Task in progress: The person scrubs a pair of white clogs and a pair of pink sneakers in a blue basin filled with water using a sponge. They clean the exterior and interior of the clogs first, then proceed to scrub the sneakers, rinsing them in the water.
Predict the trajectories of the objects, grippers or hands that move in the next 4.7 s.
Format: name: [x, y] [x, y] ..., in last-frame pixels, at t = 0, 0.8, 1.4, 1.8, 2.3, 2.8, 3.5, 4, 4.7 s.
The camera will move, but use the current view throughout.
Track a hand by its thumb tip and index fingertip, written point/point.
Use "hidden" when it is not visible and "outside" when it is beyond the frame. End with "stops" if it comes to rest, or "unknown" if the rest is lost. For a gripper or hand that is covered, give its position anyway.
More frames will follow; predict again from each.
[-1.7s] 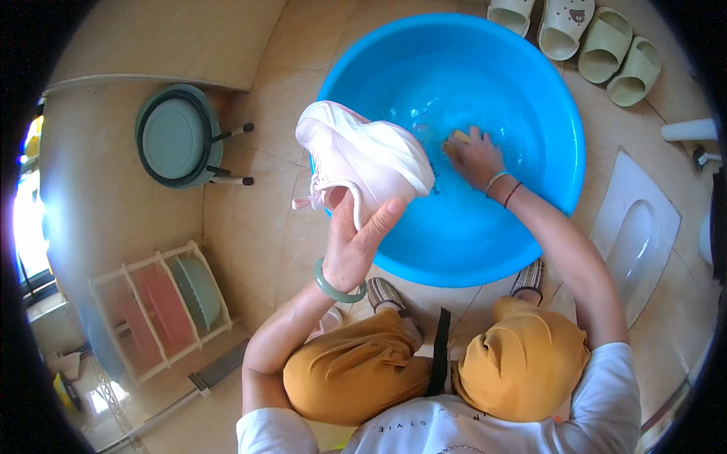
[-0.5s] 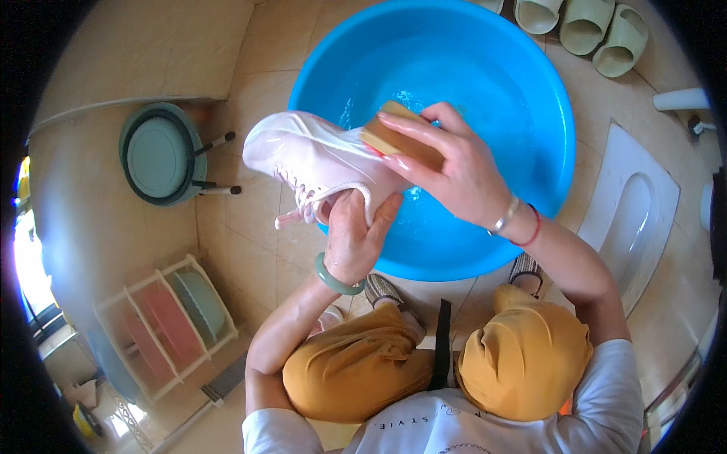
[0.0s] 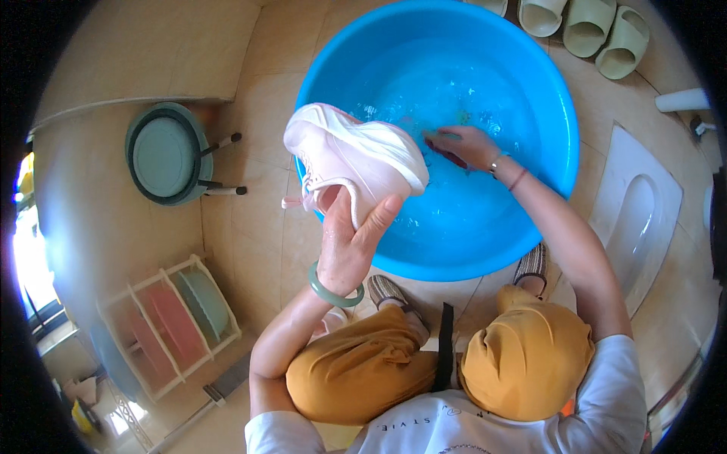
pink sneaker: [354, 159] [348, 154] [289, 141] [335, 171] [392, 197] [333, 147] [328, 146] [377, 161] [375, 153]
wooden scrub brush with red bristles: [446, 149] [413, 112] [437, 151] [429, 117] [430, 134] [389, 86] [455, 137] [377, 74] [400, 76]
left hand: [401, 201]/[388, 176] [414, 210]/[404, 188] [292, 151]/[289, 140] [281, 148]/[330, 148] [337, 148]/[383, 145] [372, 142]/[370, 126] [265, 127]/[308, 113] [302, 123]/[358, 112] [298, 125]/[352, 105]
right hand: [437, 141]/[438, 131] [395, 115]/[385, 90] [437, 170]/[432, 141] [435, 118]/[419, 93] [420, 167]/[417, 109] [385, 118]/[380, 63] [450, 158]/[448, 141] [375, 108]/[378, 43] [393, 124]/[393, 55]

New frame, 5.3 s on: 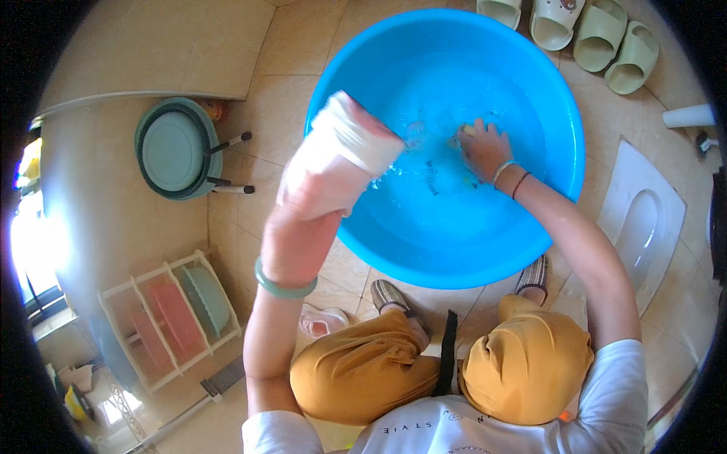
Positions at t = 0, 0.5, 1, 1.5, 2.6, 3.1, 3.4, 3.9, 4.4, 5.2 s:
pink sneaker: [341, 150] [367, 150] [372, 169] [365, 171] [412, 213] [373, 187] [368, 205] [389, 174] [416, 200] [422, 196]
wooden scrub brush with red bristles: [469, 140] [440, 156] [453, 150] [443, 131] [446, 114] [425, 125] [451, 135] [479, 155] [445, 112] hidden
left hand: [284, 175]/[329, 143] [390, 205]/[382, 175] [338, 210]/[358, 170] [316, 221]/[341, 178] [344, 276]/[370, 245] [311, 242]/[342, 198] [294, 243]/[324, 208] [403, 265]/[396, 249] [389, 295]/[401, 284] [398, 274]/[409, 257]
right hand: [460, 152]/[451, 132] [439, 163]/[437, 116] [448, 156]/[438, 119] [436, 150]/[439, 122] [449, 111]/[438, 106] [422, 127]/[411, 102] [445, 141]/[451, 134] [470, 167]/[483, 123] [442, 103]/[431, 85] [463, 136]/[457, 132]

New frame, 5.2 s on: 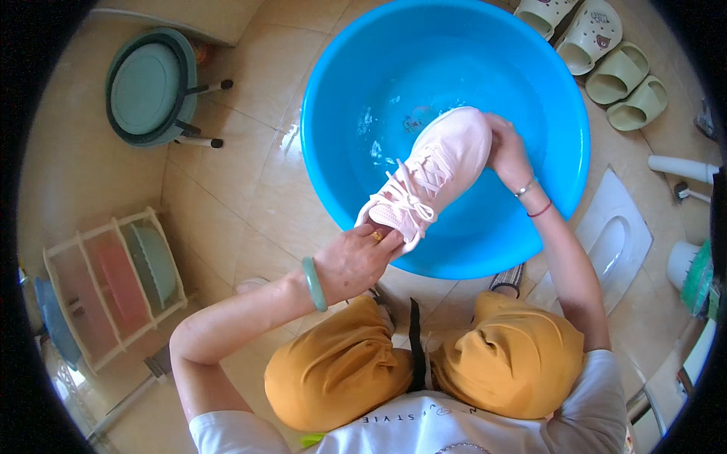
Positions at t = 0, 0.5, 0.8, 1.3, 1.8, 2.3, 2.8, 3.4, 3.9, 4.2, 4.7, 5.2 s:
pink sneaker: [432, 176] [461, 159] [402, 138] [253, 227] [263, 240] stops
pink sneaker: [252, 285] [252, 285] [252, 285] [252, 285] [252, 285] [229, 302] [166, 319] [376, 197] [451, 152] [457, 157] [451, 152] [433, 147]
left hand: [385, 256]/[400, 240] [421, 245]/[425, 201] [311, 157]/[330, 161] [238, 252]/[247, 243] [262, 260]/[269, 253] [274, 309]/[284, 301] [234, 324]/[240, 313] [314, 213]/[342, 206] [362, 157]/[395, 151] [376, 166]/[429, 169] [402, 167]/[410, 160] [382, 167]/[390, 159]
right hand: [474, 127]/[466, 121] [550, 93]/[509, 76] [502, 37]/[455, 40] [241, 174]/[254, 159] [265, 210]/[274, 221] [259, 256]/[264, 272] [237, 239]/[251, 247] [416, 87]/[387, 85] [484, 70]/[451, 63] [463, 72]/[434, 73] [453, 75]/[415, 83] [428, 179]/[438, 136]

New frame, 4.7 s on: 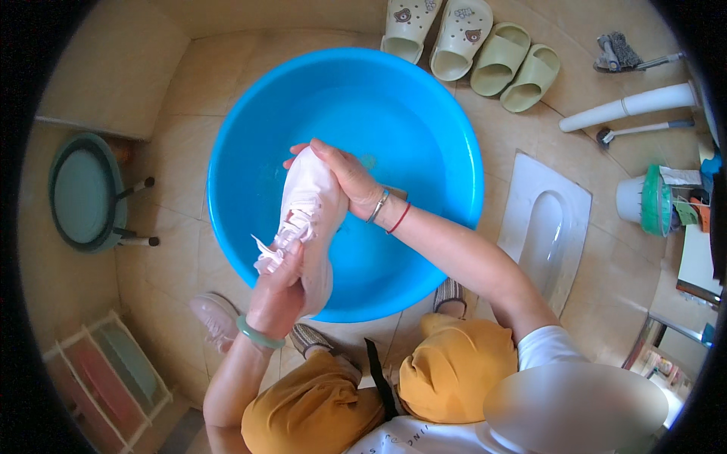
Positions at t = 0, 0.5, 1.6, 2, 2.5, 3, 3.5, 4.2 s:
pink sneaker: [307, 227] [283, 238] [279, 240] [280, 238] [283, 251] [297, 254] stops
wooden scrub brush with red bristles: [395, 194] [395, 194] [357, 182] [317, 223] [314, 205] [315, 181] [321, 173] [356, 183]
left hand: [291, 240]/[304, 227] [278, 243]/[289, 231] [276, 241]/[283, 220] [279, 241]/[286, 219] [291, 245]/[303, 220] [305, 252]/[313, 227] [311, 255]/[315, 228] [301, 257]/[309, 237]
right hand: [316, 139]/[291, 154] [340, 230]/[338, 187] [351, 177]/[351, 159] [319, 232]/[316, 186] [315, 216]/[317, 175] [313, 192]/[315, 156] [319, 184]/[324, 149] [346, 177]/[350, 163]

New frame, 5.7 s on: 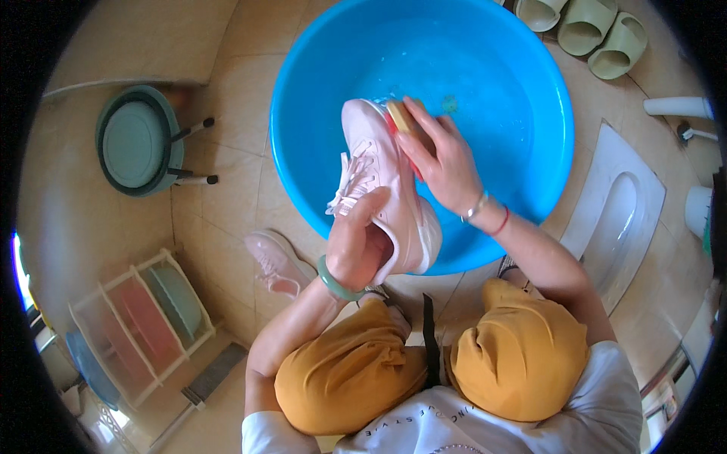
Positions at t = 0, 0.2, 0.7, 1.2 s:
pink sneaker: [384, 187] [402, 212] [376, 192] [393, 200]
wooden scrub brush with red bristles: [409, 134] [409, 108] [449, 127] [411, 93]
left hand: [381, 192]/[392, 170] [394, 212]/[401, 192] [352, 197]/[369, 174] [381, 212]/[383, 189]
right hand: [400, 139]/[410, 102] [388, 88]/[390, 89] [444, 124]/[451, 94] [404, 81]/[402, 66]

